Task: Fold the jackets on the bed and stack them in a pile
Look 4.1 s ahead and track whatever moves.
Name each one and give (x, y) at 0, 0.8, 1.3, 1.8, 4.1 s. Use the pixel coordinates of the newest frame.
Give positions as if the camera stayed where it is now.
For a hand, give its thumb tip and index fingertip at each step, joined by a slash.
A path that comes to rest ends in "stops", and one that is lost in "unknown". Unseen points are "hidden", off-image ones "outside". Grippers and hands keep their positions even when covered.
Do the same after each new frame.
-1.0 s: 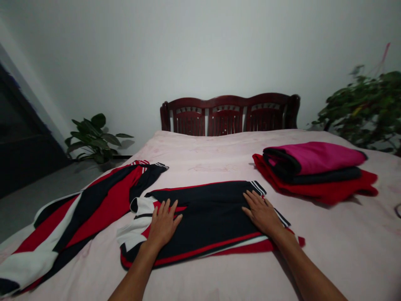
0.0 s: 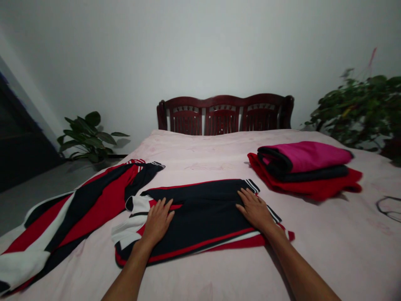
red, navy and white track jacket: (202, 218) (198, 221) (198, 221) (176, 223) (176, 212)
right hand: (238, 204)/(238, 192) (254, 194)/(254, 202) (241, 192)/(239, 192) (182, 193)/(178, 187) (173, 225)/(167, 224)

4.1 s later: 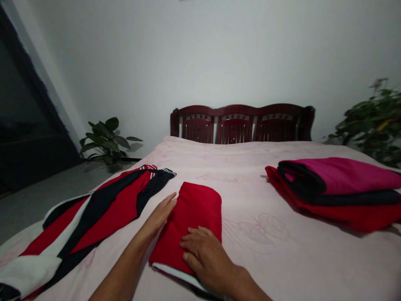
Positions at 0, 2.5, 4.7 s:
red, navy and white track jacket: (191, 230) hidden (339, 171)
red, navy and white track jacket: (94, 219) (94, 219) (200, 225)
left hand: (178, 197)/(179, 192) (184, 239)/(193, 226) (182, 221)/(183, 209)

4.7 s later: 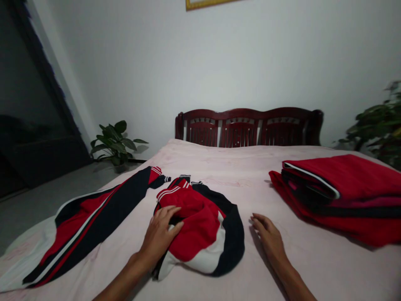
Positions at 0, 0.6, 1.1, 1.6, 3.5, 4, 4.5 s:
red, navy and white track jacket: (197, 226) (197, 217) (224, 245) (220, 248) (223, 223) (219, 231) (215, 232)
left hand: (181, 222)/(183, 210) (169, 217)/(175, 210) (177, 246)/(179, 242) (176, 243)/(171, 256) (168, 194)/(167, 190) (157, 217)/(155, 203) (150, 218)/(153, 212)

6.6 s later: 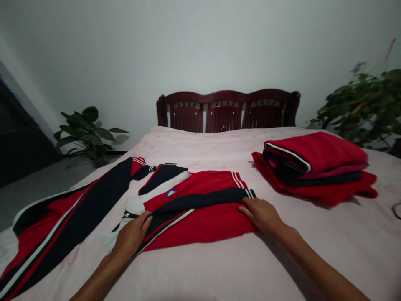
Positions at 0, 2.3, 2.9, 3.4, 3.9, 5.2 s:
red, navy and white track jacket: (194, 209) (193, 210) (204, 216) (206, 217) (197, 210) (199, 210)
left hand: (151, 216)/(152, 214) (134, 242)/(146, 229) (132, 207)/(133, 207) (133, 207)/(127, 212) unknown
right hand: (240, 206)/(245, 209) (275, 204)/(271, 204) unknown

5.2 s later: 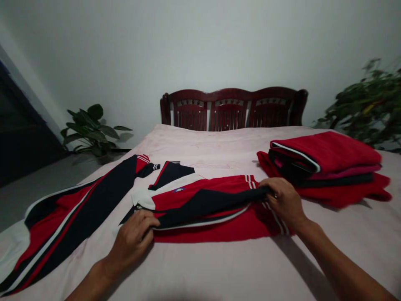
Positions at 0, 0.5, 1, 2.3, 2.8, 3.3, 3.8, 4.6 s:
left hand: (149, 227)/(159, 226) (163, 234)/(169, 226) (167, 219)/(169, 217) (160, 211)/(164, 211) (167, 179)/(161, 177) (156, 175)/(154, 178) (160, 175)/(155, 178) (162, 195)/(157, 199)
right hand: (266, 194)/(260, 191) (265, 193)/(266, 196) (268, 202)/(272, 207) (254, 199)/(252, 195) (222, 183)/(222, 176) (233, 172)/(233, 168) (222, 175)/(222, 170) (228, 181)/(225, 184)

